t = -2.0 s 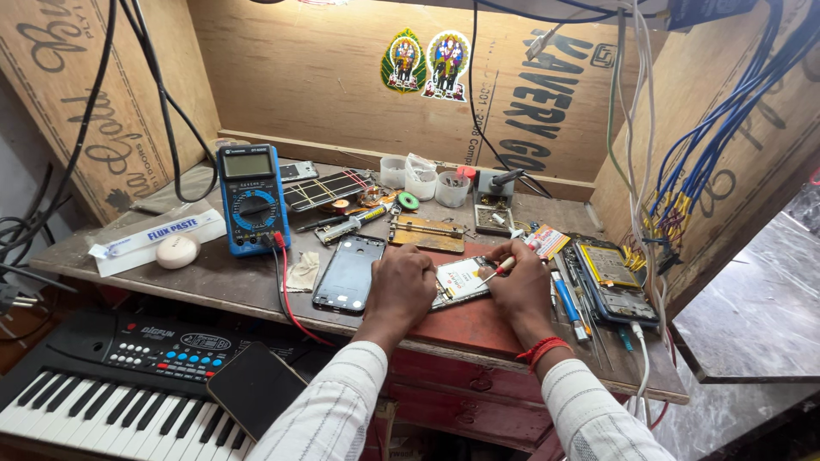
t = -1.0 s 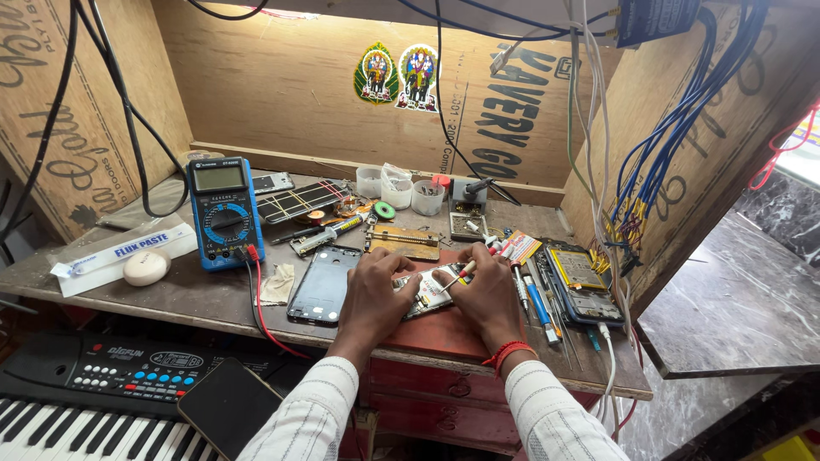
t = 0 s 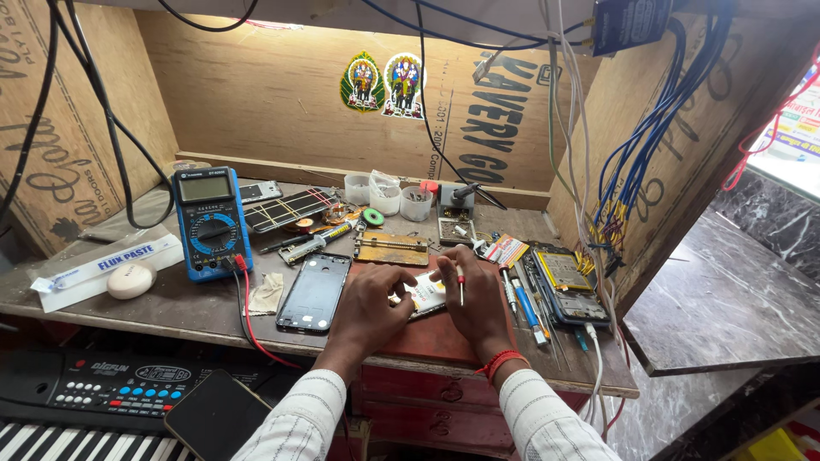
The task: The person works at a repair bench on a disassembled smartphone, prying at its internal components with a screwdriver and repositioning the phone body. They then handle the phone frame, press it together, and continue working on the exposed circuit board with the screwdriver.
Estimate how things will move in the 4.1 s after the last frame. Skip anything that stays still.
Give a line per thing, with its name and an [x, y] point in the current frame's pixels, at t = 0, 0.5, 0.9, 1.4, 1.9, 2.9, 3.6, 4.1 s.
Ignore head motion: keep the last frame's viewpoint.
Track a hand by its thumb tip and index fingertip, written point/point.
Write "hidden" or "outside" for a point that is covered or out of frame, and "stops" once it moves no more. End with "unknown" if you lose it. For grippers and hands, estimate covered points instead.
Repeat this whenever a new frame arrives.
left hand: [407, 294]/[409, 285] [387, 273]/[391, 259] [382, 276]/[387, 254] [385, 275]/[389, 255] [389, 275]/[391, 256] stops
right hand: [439, 258]/[442, 260] [431, 266]/[434, 260] [427, 274]/[429, 271] stops

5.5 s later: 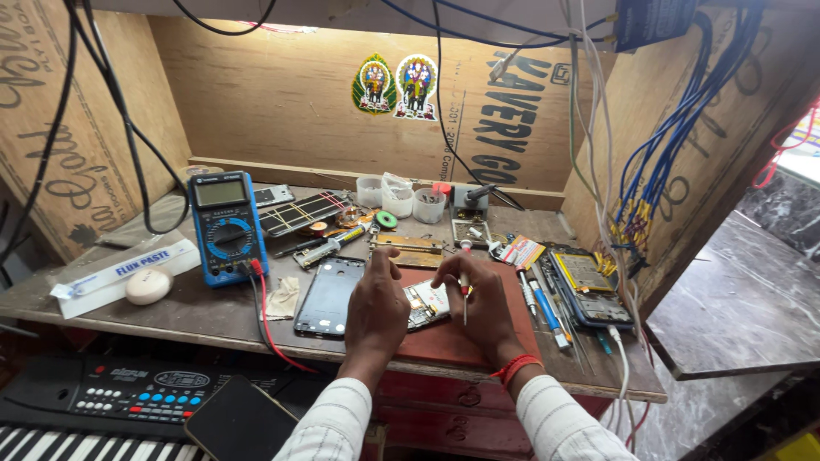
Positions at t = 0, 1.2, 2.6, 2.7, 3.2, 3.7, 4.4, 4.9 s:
small red-handled screwdriver: [464, 287] [460, 290] [446, 303] [453, 299] [468, 285] [462, 289] [458, 292] [440, 308]
right hand: [447, 278]/[443, 276] [459, 297]/[442, 290] [440, 303]/[435, 295] [447, 300]/[438, 289] [456, 290]/[448, 283] [449, 297]/[442, 289] [441, 299]/[439, 291] [435, 316]/[433, 301]

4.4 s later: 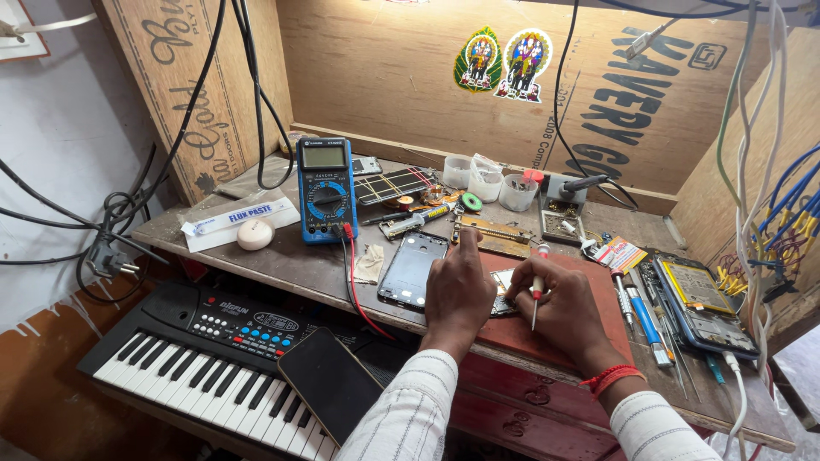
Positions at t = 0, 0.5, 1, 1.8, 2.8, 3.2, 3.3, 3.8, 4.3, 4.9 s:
opened smartphone body with white battery: [504, 291] [497, 291] [494, 292] [507, 291] [511, 290] [510, 289] [511, 290] [520, 288] [525, 289] [531, 290]
small red-handled screwdriver: [537, 288] [516, 301] [508, 297] [546, 279] [551, 275] [545, 278] [547, 276] [564, 273] [579, 268] [590, 252]
left hand: [474, 261]/[475, 240] [468, 263]/[469, 236] [465, 263]/[464, 236] [469, 262]/[468, 236] [501, 297]/[486, 261] [504, 299]/[488, 268] [502, 297]/[486, 269] [500, 288]/[488, 265] [488, 274]/[490, 262] [491, 270]/[499, 259]
right hand: [517, 293]/[516, 284] [509, 308]/[510, 293] [506, 305]/[500, 284] [526, 282]/[525, 267] [525, 271]/[534, 262] [522, 271]/[532, 263] [522, 271]/[532, 262] [546, 253]/[550, 253] [562, 254]/[568, 238] [572, 254]/[594, 212]

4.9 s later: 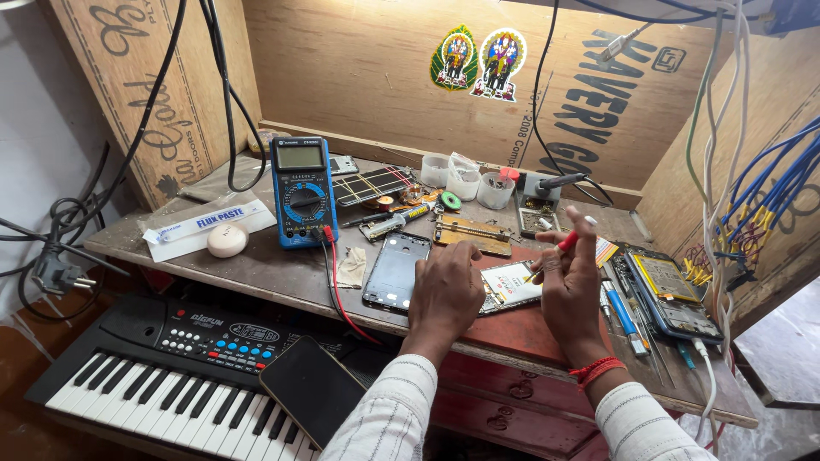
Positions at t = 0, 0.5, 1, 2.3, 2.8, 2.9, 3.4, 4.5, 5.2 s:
small red-handled screwdriver: [564, 247] [549, 247] [531, 254] [542, 249] [549, 246] [547, 246] [560, 244] [558, 251] [542, 261]
left hand: [470, 268]/[476, 257] [473, 269]/[479, 263] [464, 271]/[471, 266] [476, 286]/[489, 299] [472, 265]/[480, 253] [488, 279]/[493, 270] [483, 314]/[478, 302] [452, 287]/[443, 261] [473, 333]/[455, 292]
right hand: [547, 250]/[567, 208] [526, 265]/[562, 217] [512, 276]/[539, 226] [519, 262]/[553, 221] [526, 256]/[560, 219] [525, 257]/[558, 219] [542, 253]/[583, 218] [544, 242]/[536, 244] [545, 242]/[531, 258]

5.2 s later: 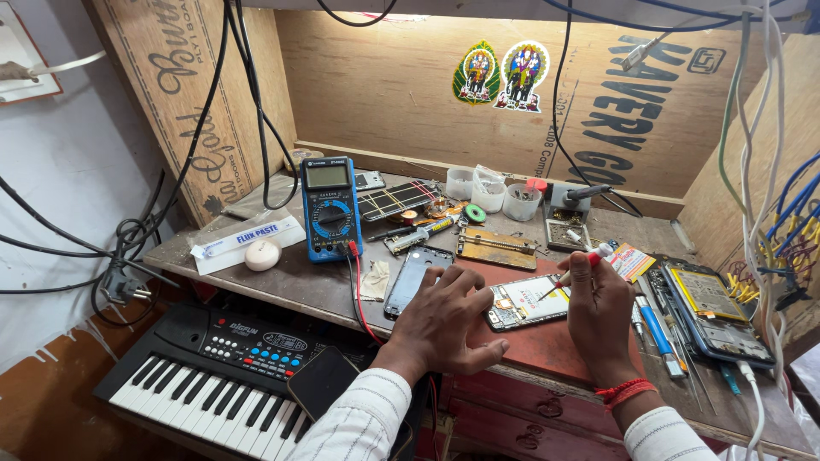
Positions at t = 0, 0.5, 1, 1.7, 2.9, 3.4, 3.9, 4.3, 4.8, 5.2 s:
small red-handled screwdriver: [574, 273] [582, 264] [545, 288] [527, 281] [525, 280] [592, 265] [581, 284] [583, 280] stops
black phone back cover frame: [413, 282] [413, 282] [413, 282] [413, 282] [413, 282] [413, 282] [413, 282] [413, 282] [431, 283] [431, 277]
left hand: [502, 348]/[483, 305] [495, 342]/[487, 278] [447, 286]/[420, 232] [448, 288]/[410, 239] [446, 288]/[410, 242] [445, 284]/[412, 248] [444, 284]/[410, 249] [449, 285]/[412, 250] [434, 276]/[401, 234] [426, 261]/[406, 246]
right hand: [576, 254]/[563, 269] [565, 259]/[560, 249] [532, 291]/[524, 269] [523, 329]/[504, 261] [514, 325]/[504, 255] [560, 280]/[572, 243] [553, 324]/[565, 260] [547, 326]/[563, 257] [543, 324]/[569, 250] [542, 325]/[568, 252]

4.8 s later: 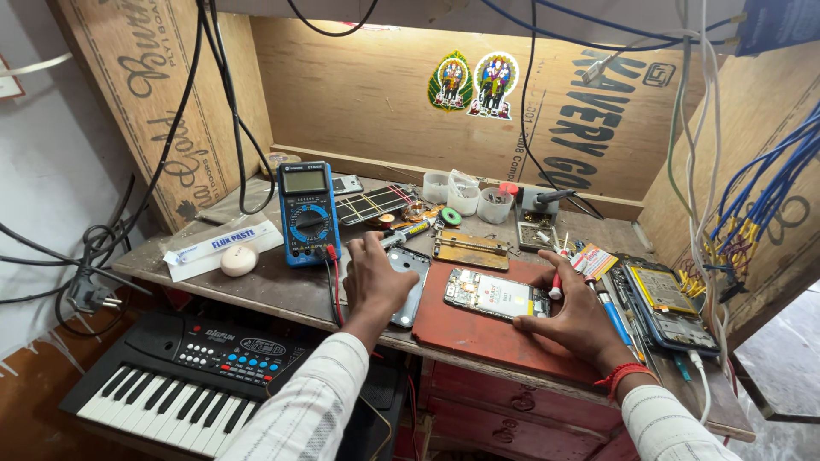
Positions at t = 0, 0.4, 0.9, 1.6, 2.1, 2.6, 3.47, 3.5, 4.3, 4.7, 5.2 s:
opened smartphone body with white battery: [497, 296] [496, 297] [496, 295] [512, 291] [507, 294] [507, 291] [495, 304] [495, 304] [484, 334] [482, 336] [489, 342]
small red-handled screwdriver: [557, 278] [556, 278] [555, 279] [567, 278] [560, 280] [555, 282] [542, 287] [542, 288] [527, 309] [524, 321] [519, 287]
black phone back cover frame: [407, 286] [406, 279] [388, 225] [440, 262] [429, 262] [429, 262] [432, 264] [432, 265] [391, 265] [404, 264] [415, 262]
left hand: [411, 278]/[379, 238] [404, 264]/[384, 249] [385, 232]/[393, 226] [415, 254]/[454, 255] [402, 255]/[445, 258] [403, 254]/[446, 258] [416, 258]/[425, 239] [416, 258]/[426, 238] [361, 253]/[403, 253] [376, 250]/[419, 261] [386, 250]/[417, 255]
right hand: [516, 323]/[540, 251] [515, 323]/[539, 253] [515, 323]/[539, 254] [520, 320]/[553, 248] [519, 320]/[549, 250] [516, 322]/[544, 253] [508, 333]/[527, 258] [508, 334]/[527, 258] [511, 364]/[498, 277] [499, 373]/[495, 286] [513, 384]/[496, 277]

